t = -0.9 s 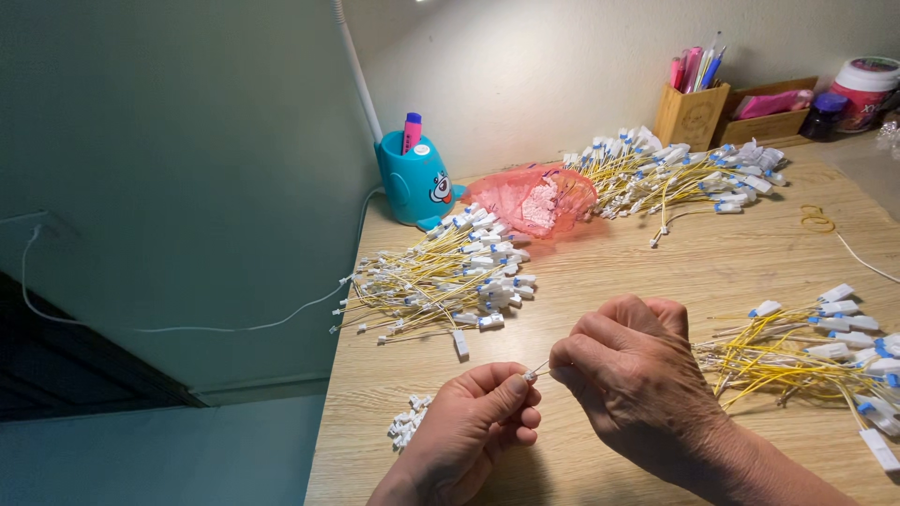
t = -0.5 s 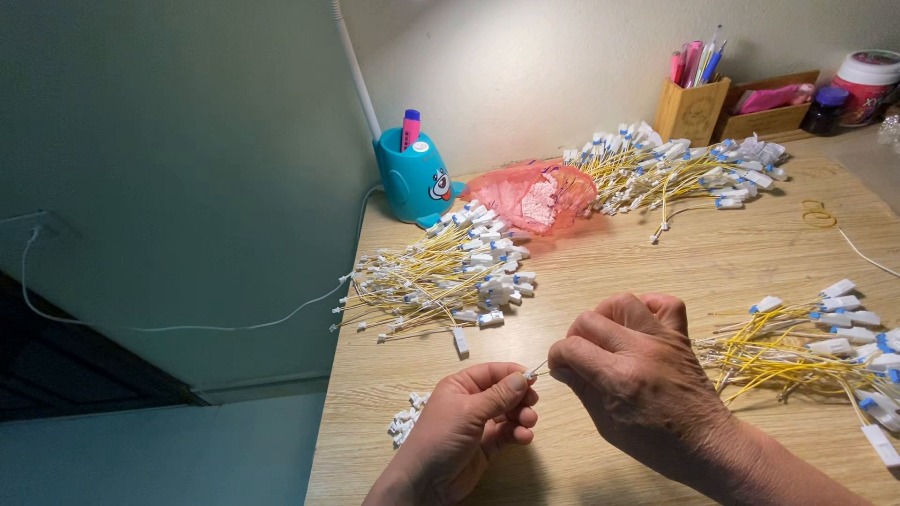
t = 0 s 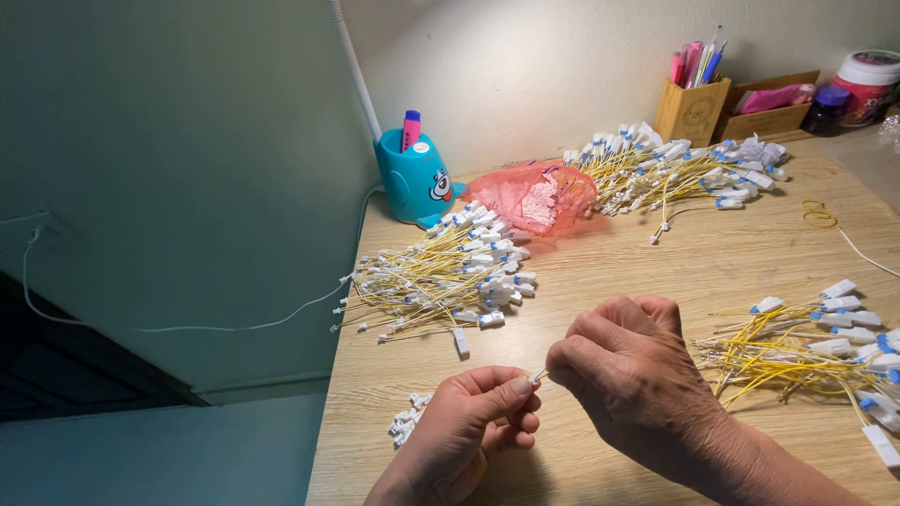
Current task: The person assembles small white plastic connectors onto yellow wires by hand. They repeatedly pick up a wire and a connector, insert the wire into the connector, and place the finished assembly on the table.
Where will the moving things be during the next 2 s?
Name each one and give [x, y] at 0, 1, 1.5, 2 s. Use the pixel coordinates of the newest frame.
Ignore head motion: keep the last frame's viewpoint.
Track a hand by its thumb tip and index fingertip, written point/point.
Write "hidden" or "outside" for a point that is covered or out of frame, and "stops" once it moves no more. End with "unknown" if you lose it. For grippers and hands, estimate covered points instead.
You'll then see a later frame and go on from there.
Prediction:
small white connector: [534, 381] [532, 379] [532, 386] [513, 367]
yellow and white wire lead: [543, 374] [539, 375] [538, 385] [560, 344]
left hand: [530, 378]/[533, 386] [528, 376]/[532, 383] [532, 381]/[535, 396] [509, 367]/[511, 371]
right hand: [547, 363]/[564, 380] [544, 369]/[557, 383] [540, 376]/[550, 386] [550, 373]/[556, 332]

